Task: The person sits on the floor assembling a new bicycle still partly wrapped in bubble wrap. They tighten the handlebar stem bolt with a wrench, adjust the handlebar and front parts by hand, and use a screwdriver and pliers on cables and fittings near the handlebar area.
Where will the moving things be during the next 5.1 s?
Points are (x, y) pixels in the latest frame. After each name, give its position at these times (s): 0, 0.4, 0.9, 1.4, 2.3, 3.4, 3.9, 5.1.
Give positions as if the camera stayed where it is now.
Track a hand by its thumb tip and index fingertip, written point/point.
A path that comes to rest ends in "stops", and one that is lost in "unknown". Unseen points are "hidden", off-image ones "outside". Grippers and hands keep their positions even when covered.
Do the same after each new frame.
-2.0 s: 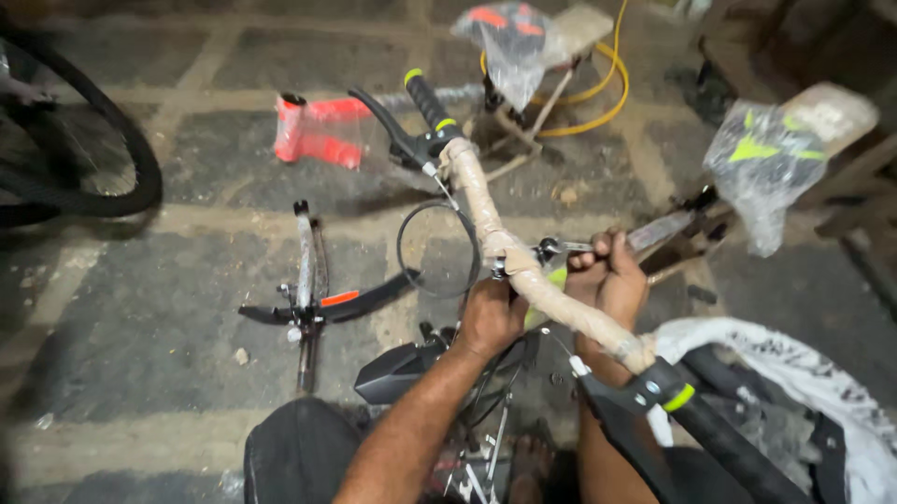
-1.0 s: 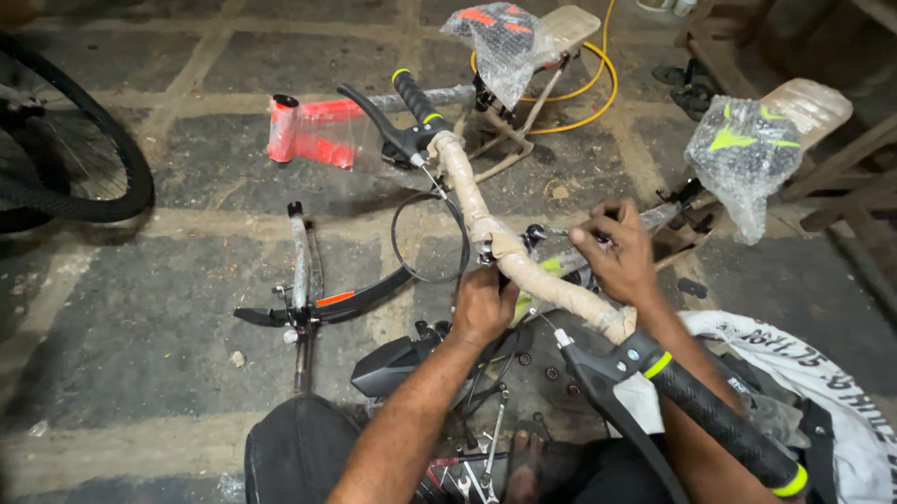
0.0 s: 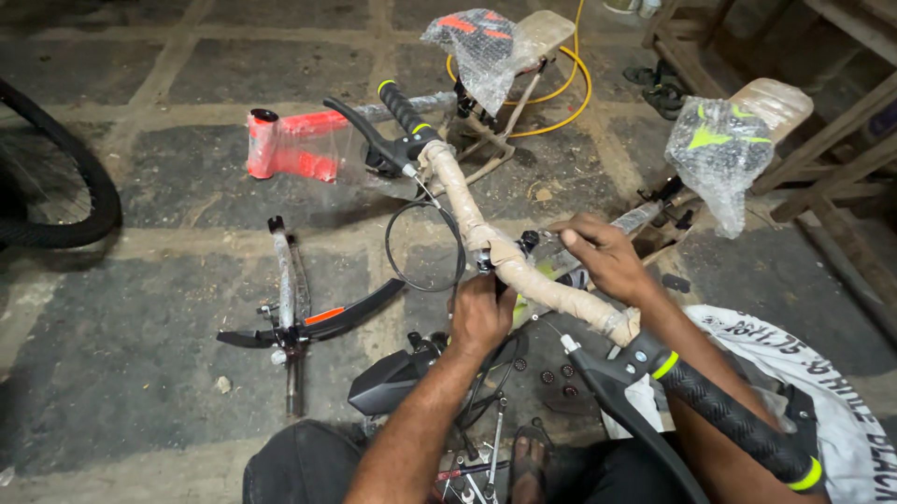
silver socket wrench: (552, 235) (536, 228) (530, 230) (526, 232) (573, 201) hidden hidden hidden
neon yellow bicycle with wrapped handlebar: (538, 277) (539, 279) (540, 279) (538, 279) (523, 296) (505, 320) stops
black brake cable: (388, 246) (388, 246) (388, 246) (388, 246) (388, 246) (390, 225) (412, 234) (459, 309)
left hand: (512, 288)/(504, 284) (514, 288)/(502, 281) (507, 295)/(503, 285) (502, 295)/(499, 282) (512, 298)/(497, 278) (400, 279)/(406, 262) (389, 277)/(404, 240) (468, 366)/(472, 331)
right hand: (562, 239)/(549, 232) (539, 222)/(530, 224) (536, 224)/(525, 226) (530, 228)/(518, 227) (589, 196)/(563, 210) (467, 389)/(472, 366) (430, 258)/(423, 240) (442, 203)/(447, 186)

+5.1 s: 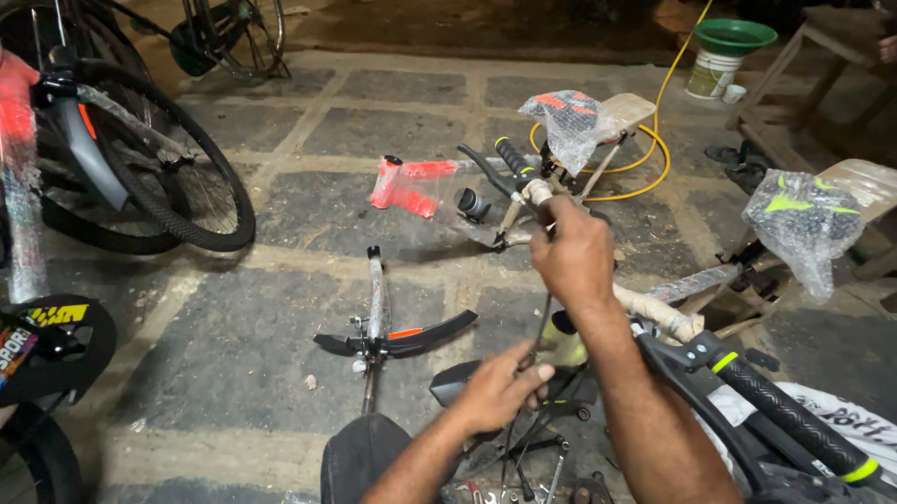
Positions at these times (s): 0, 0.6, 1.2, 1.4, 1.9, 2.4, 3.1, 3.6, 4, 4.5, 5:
neon yellow bicycle with wrapped handlebar: (575, 343) (575, 343) (575, 343) (575, 343) (575, 343) (545, 376) (544, 353) (563, 349) (572, 349) stops
black brake cable: (542, 322) (549, 342) (552, 418) (555, 411) (603, 441) (609, 481) (577, 381) stops
left hand: (547, 371)/(551, 345) (549, 370)/(547, 375) (576, 381)/(564, 368) (552, 371)/(539, 362) (423, 391)/(406, 372) (471, 424)/(453, 388) (467, 401)/(451, 375) (437, 382)/(447, 372) (439, 414)/(435, 394) (507, 438)/(507, 422) (522, 452)/(502, 429)
right hand: (539, 228)/(545, 215) (527, 228)/(546, 206) (527, 495)/(529, 467) outside/(545, 491) outside outside outside outside outside outside outside

